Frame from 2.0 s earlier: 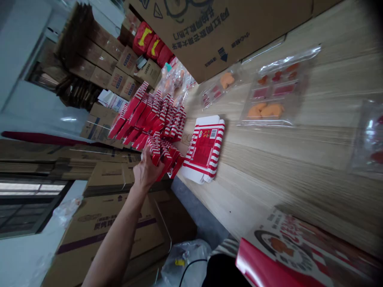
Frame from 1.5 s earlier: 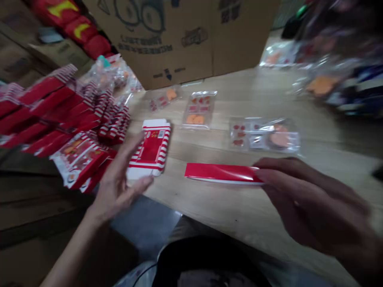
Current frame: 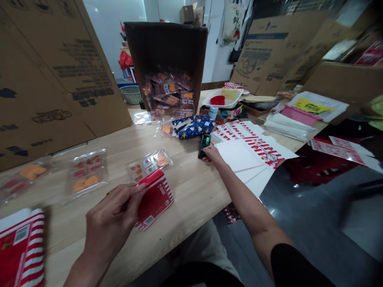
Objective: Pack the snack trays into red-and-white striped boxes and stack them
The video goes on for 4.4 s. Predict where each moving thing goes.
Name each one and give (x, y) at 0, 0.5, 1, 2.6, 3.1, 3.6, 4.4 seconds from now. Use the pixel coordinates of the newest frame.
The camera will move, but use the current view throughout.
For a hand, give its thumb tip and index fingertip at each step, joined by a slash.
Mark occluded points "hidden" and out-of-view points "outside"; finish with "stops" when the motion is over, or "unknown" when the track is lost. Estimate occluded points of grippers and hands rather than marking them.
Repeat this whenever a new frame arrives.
red-and-white striped box: (17, 251) (17, 251) (17, 251) (17, 251) outside outside (91, 225)
left hand: (143, 195)/(146, 190) (142, 202)/(147, 195) (143, 209)/(148, 205) unknown

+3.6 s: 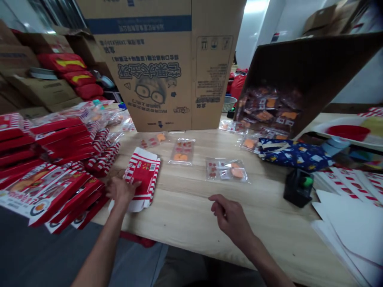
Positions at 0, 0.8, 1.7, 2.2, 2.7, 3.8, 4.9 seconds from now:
red-and-white striped box: (141, 175) (197, 183) hidden hidden (221, 188) (218, 257) hidden
left hand: (140, 179)/(119, 178) (181, 186)/(192, 169) unknown
right hand: (219, 206)/(210, 202) (225, 181)/(222, 171) unknown

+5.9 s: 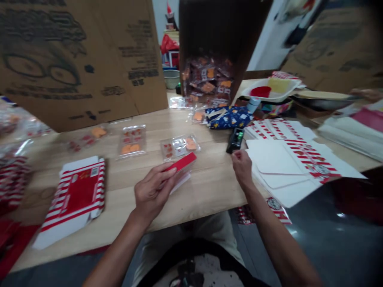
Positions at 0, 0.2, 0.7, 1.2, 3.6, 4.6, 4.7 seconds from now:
red-and-white striped box: (180, 170) (178, 170) (178, 167) (162, 170) (184, 231) (179, 230) (179, 229)
clear wrapped snack tray: (180, 146) (180, 146) (180, 146) (180, 146) (174, 167) (171, 191) (174, 192)
left hand: (173, 177)/(176, 172) (173, 179)/(177, 173) (169, 179)/(177, 171) (130, 177)/(128, 173) (156, 192)/(159, 194) (167, 208)/(154, 180) (167, 210)/(152, 179)
right hand: (228, 152)/(229, 154) (190, 177)/(184, 167) (176, 174)/(175, 149) (194, 166)/(190, 149) (187, 161)/(184, 157) (180, 179)/(173, 181) (179, 191)/(178, 196)

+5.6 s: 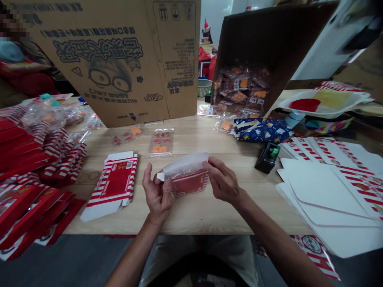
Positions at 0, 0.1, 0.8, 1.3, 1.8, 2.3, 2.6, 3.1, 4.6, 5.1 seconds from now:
red-and-white striped box: (187, 177) (187, 175) (186, 176) (188, 178) (190, 182) (210, 177) (215, 175) (215, 178) (63, 177) outside
left hand: (171, 180)/(155, 166) (170, 181)/(156, 171) (171, 169)/(165, 154) (182, 177)/(173, 169) (177, 182)/(181, 180) (205, 173)/(214, 165) (213, 173)/(219, 165) (213, 175)/(218, 168) (47, 201)/(44, 171) (89, 195)/(79, 188)
right hand: (212, 175)/(203, 165) (212, 174)/(203, 167) (209, 168)/(205, 157) (210, 178)/(198, 168) (216, 183)/(205, 184) (256, 160)/(253, 149) (272, 155)/(272, 156) (274, 172)/(279, 174) unknown

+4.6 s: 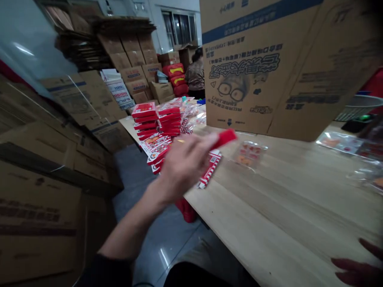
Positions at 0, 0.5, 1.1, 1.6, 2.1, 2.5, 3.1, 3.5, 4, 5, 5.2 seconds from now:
red-and-white striped box: (206, 145) (183, 153) stops
red-and-white striped box: (209, 167) (209, 167) (237, 177) (267, 213) (290, 213) (290, 213) (265, 254) (264, 263) (268, 268) (274, 270) (288, 240)
left hand: (204, 155)/(215, 139) (189, 161)/(186, 154) (211, 172)/(211, 165) (265, 207)/(268, 186) (294, 211)/(284, 220) (283, 212)/(277, 220) (276, 203)/(272, 212) (279, 221)/(276, 220) (288, 223)/(285, 222) (290, 241)/(305, 244) unknown

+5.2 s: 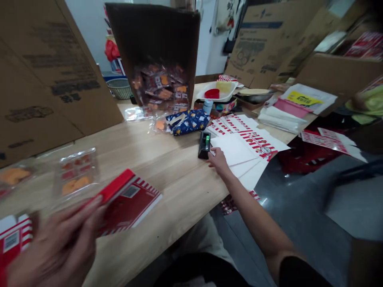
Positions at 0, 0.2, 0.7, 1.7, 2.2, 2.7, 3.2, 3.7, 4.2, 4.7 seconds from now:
red-and-white striped box: (140, 230) (137, 203) (141, 205) (125, 211) (128, 203) (120, 216) (114, 224) (138, 252) (131, 277) outside
clear wrapped snack tray: (160, 124) (160, 124) (160, 124) (160, 124) (160, 124) (157, 127) (152, 160) (144, 178) (120, 167) (148, 182)
right hand: (204, 154)/(207, 151) (203, 146)/(206, 149) (200, 161)/(200, 167) (132, 210)/(132, 180) (135, 204)/(142, 168) (154, 144)/(149, 132) (150, 172)/(141, 168) (149, 169)/(153, 168) (126, 168)/(132, 157) (135, 155)/(136, 149)

